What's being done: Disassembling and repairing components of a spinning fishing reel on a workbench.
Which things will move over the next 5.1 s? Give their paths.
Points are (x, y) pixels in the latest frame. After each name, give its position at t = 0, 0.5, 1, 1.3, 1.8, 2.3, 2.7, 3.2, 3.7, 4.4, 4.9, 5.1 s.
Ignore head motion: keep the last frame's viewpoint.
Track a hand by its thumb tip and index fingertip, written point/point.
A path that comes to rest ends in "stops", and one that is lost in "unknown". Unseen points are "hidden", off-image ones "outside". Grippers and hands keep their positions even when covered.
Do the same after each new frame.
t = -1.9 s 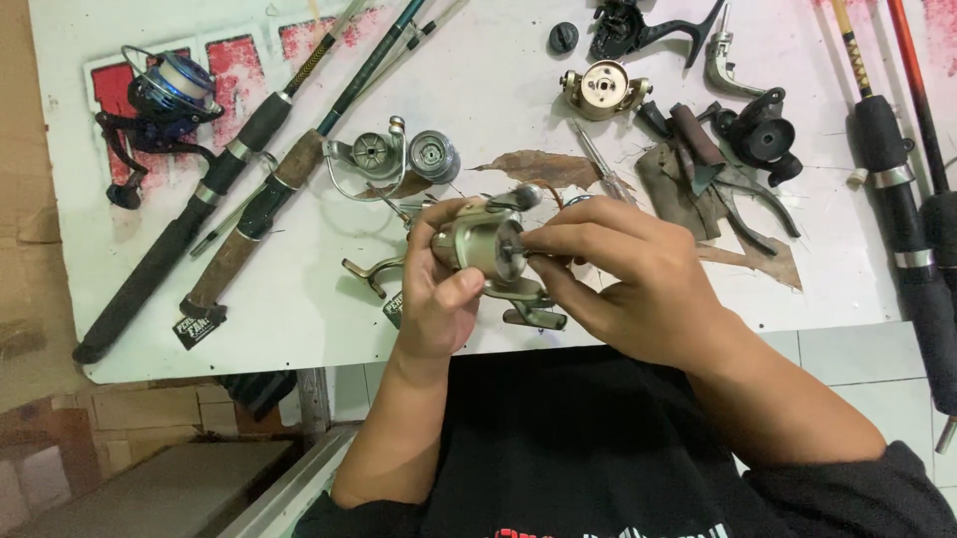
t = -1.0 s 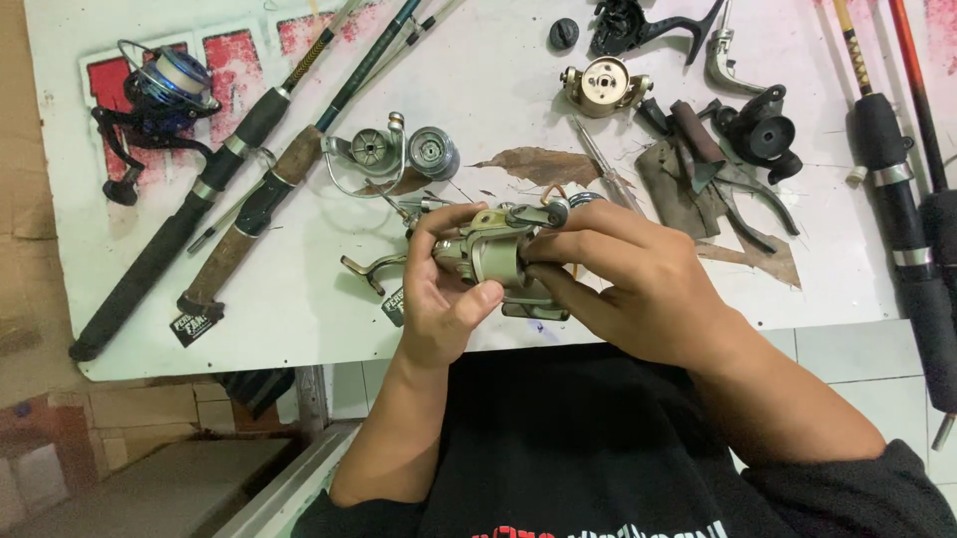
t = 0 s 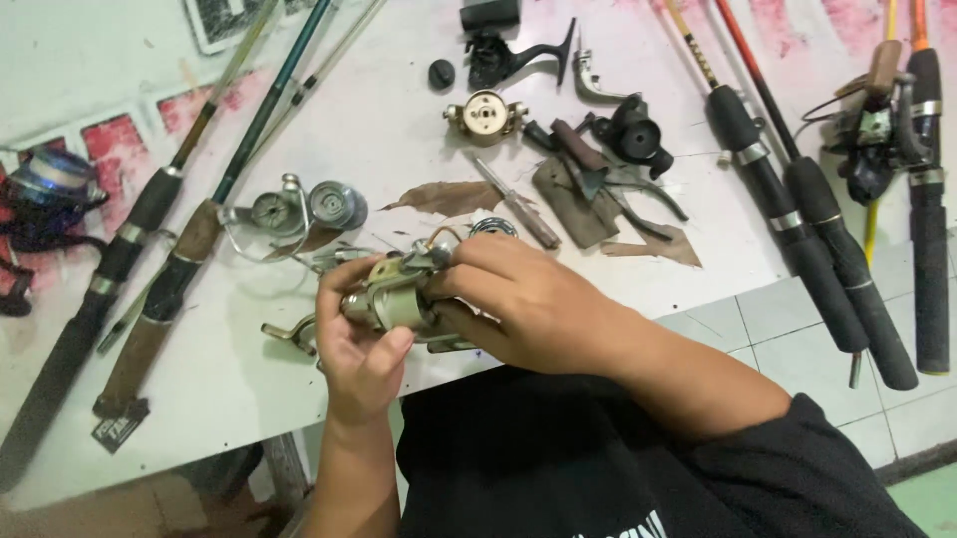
silver-green spinning reel: (392, 302) (398, 298) (391, 300) (397, 296) (351, 283) (353, 285) (346, 291) (351, 299) (322, 299) (333, 289) (363, 283) (364, 277)
dark metal pliers: (616, 188) (616, 188) (616, 188) (616, 188) (621, 181) (607, 172) (618, 125) (549, 166) (508, 235) (499, 284) (461, 279) (462, 275)
small rotor nut: hidden hidden hidden hidden (370, 279) (372, 278) (363, 285) (360, 298) (352, 291) hidden hidden hidden
reddish-brown sandpaper roll: (579, 146) (579, 146) (579, 146) (579, 146) (579, 146) (563, 169) (592, 158) stops
left hand: (399, 335)/(371, 260) (403, 332)/(376, 256) (399, 334)/(371, 257) (402, 329)/(376, 255) (348, 311)/(310, 243) (336, 316)/(318, 238) (325, 323)/(311, 245) (326, 334)/(312, 252) (310, 333)/(283, 255) (337, 319)/(304, 248) (367, 310)/(338, 245) (363, 302)/(341, 235)
right hand: (444, 313)/(442, 291) (449, 307)/(437, 283) (450, 313)/(442, 287) (447, 301)/(446, 282) (633, 205)/(625, 173) (623, 192)/(632, 175) (634, 159)/(641, 119) (553, 169)/(532, 168) (511, 279)/(542, 266) (519, 322)/(518, 311) (482, 313)/(512, 302) (482, 308)/(508, 293)

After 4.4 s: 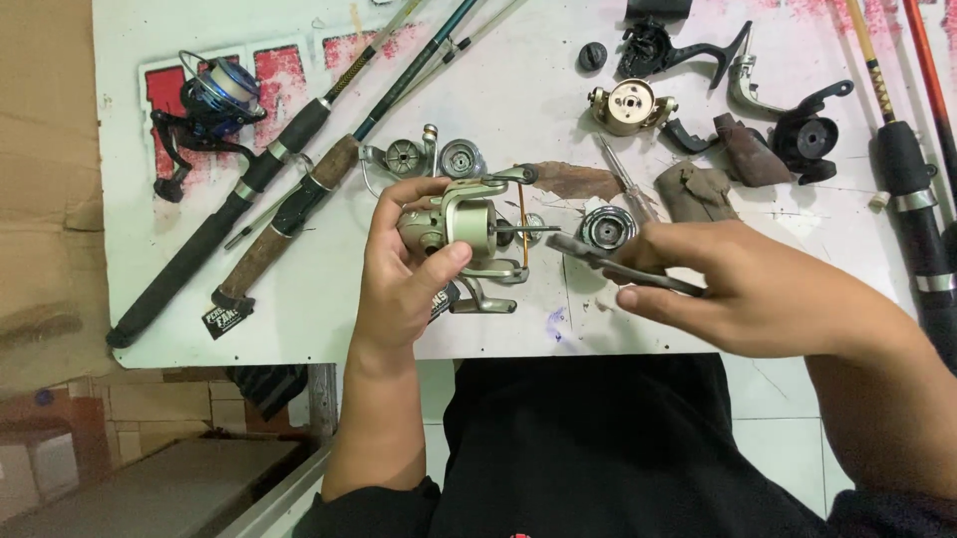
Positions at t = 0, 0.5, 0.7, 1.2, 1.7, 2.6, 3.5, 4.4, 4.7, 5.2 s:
silver-green spinning reel: (461, 227) (487, 228) (490, 223) (491, 223) (487, 209) (485, 208) (480, 200) (493, 215) (486, 201) (495, 206)
dark metal pliers: (610, 265) (574, 251) (579, 246) (584, 252) (577, 240) (569, 240) (575, 239) (585, 250) (576, 241) (572, 236)
left hand: (459, 255)/(443, 183) (486, 254)/(473, 187) (485, 245)/(477, 180) (486, 254)/(476, 176) (481, 234)/(475, 162) (481, 236)/(471, 163) (474, 227)/(464, 153) (487, 246)/(474, 168) (480, 224)/(473, 155) (492, 229)/(485, 158)
right hand: (629, 304)/(628, 294) (592, 285)/(626, 283) (596, 280)/(626, 272) (599, 254)/(627, 271) (595, 269)/(627, 283) (591, 265)/(607, 284) (596, 262)/(612, 283) (607, 245)/(613, 263) (598, 260)/(611, 285) (589, 256)/(608, 278)

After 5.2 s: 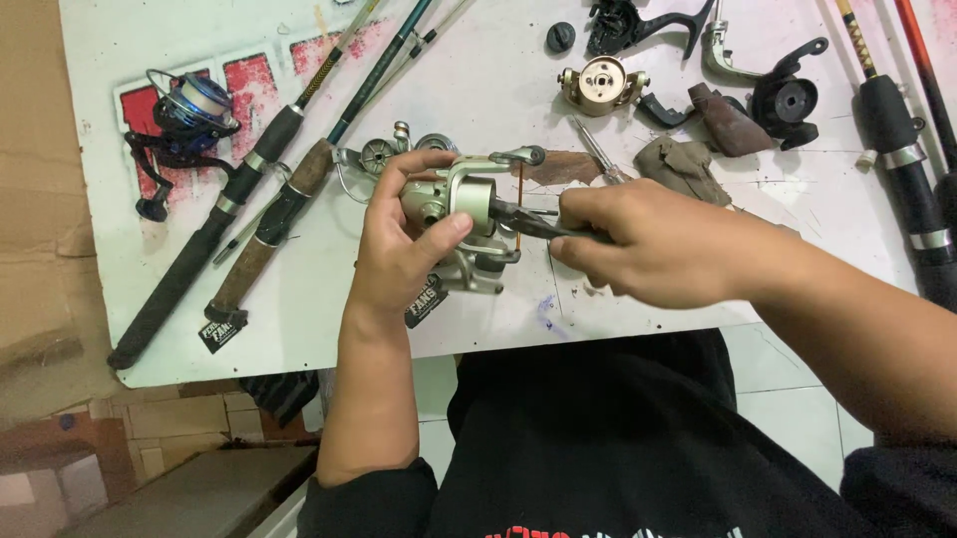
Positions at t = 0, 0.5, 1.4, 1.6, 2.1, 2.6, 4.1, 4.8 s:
silver-green spinning reel: (462, 203) (451, 200) (466, 203) (470, 209) (460, 195) (449, 182) (481, 204) (481, 208)
dark metal pliers: (544, 227) (546, 229) (549, 220) (566, 237) (562, 231) (574, 170) hidden hidden
small rotor nut: hidden hidden hidden hidden (492, 191) (475, 178) (514, 201) (515, 206)
left hand: (460, 227)/(449, 156) (448, 227)/(434, 157) (467, 231)/(453, 161) (473, 253)/(449, 169) (458, 225)/(445, 147) (442, 205)/(426, 141) (483, 239)/(460, 157) (480, 243)/(460, 161)
right hand: (561, 245)/(583, 266) (569, 256)/(591, 263) (572, 245)/(601, 253) (589, 230)/(581, 250) (582, 241)/(603, 263) (590, 204)/(614, 188) (531, 215)/(523, 190) (539, 226)/(525, 202)

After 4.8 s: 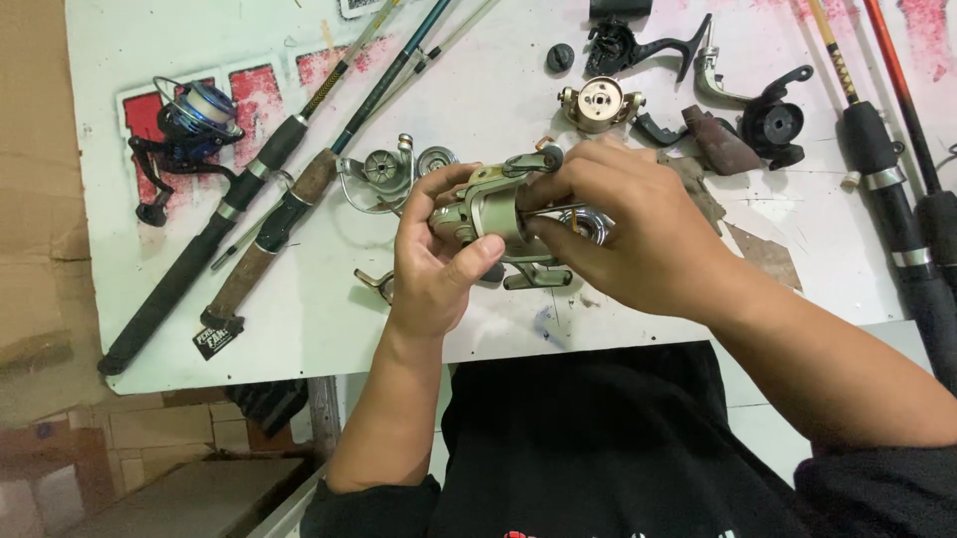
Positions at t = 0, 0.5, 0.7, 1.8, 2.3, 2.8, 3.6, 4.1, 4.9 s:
silver-green spinning reel: (490, 215) (488, 210) (490, 210) (442, 206) (436, 201) (467, 215) stops
dark metal pliers: hidden hidden hidden (591, 190) (612, 183) (560, 228) (543, 212) (558, 227) (545, 217)
small rotor nut: (525, 214) (522, 208) (526, 207) (466, 205) (463, 198) hidden hidden hidden hidden
left hand: (488, 249)/(471, 169) (488, 245)/(468, 165) (490, 246)/(472, 166) (440, 233)/(411, 167) (434, 231)/(415, 163) (470, 243)/(453, 175) (453, 223)/(449, 169) (468, 239)/(457, 170) (460, 228)/(455, 172)
right hand: (547, 234)/(536, 210) (536, 224)/(536, 198) (536, 225)/(543, 202) (622, 209)/(633, 203) (638, 210)/(636, 242) (579, 246)/(606, 268) (570, 237)/(595, 212) (576, 247)/(612, 266) (587, 234)/(605, 222)

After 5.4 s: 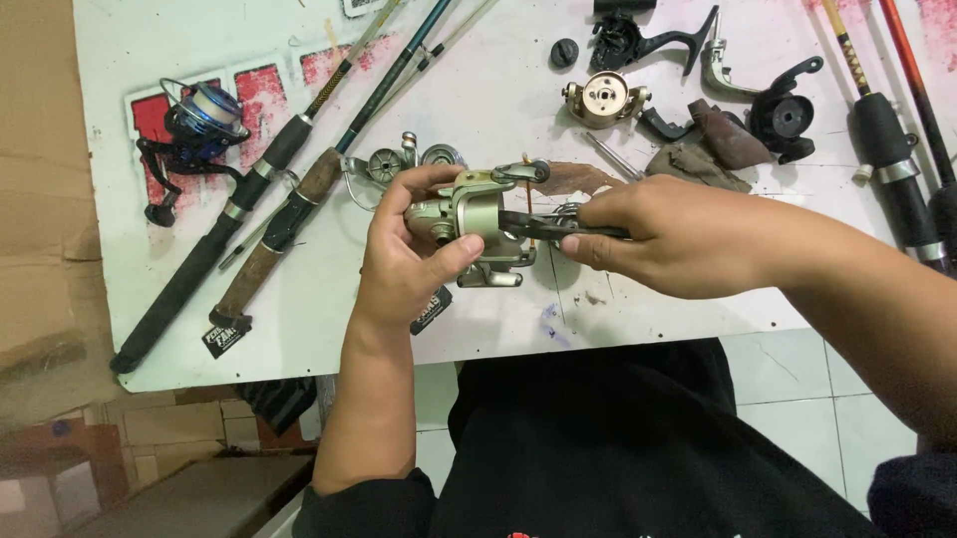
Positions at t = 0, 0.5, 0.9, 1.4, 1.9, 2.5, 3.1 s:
right hand: (570, 246)/(614, 275) (571, 248)/(606, 275) (564, 255)/(584, 253) (572, 251)/(618, 270) (566, 247)/(613, 266) (570, 259)/(600, 267) (575, 258)/(613, 275)

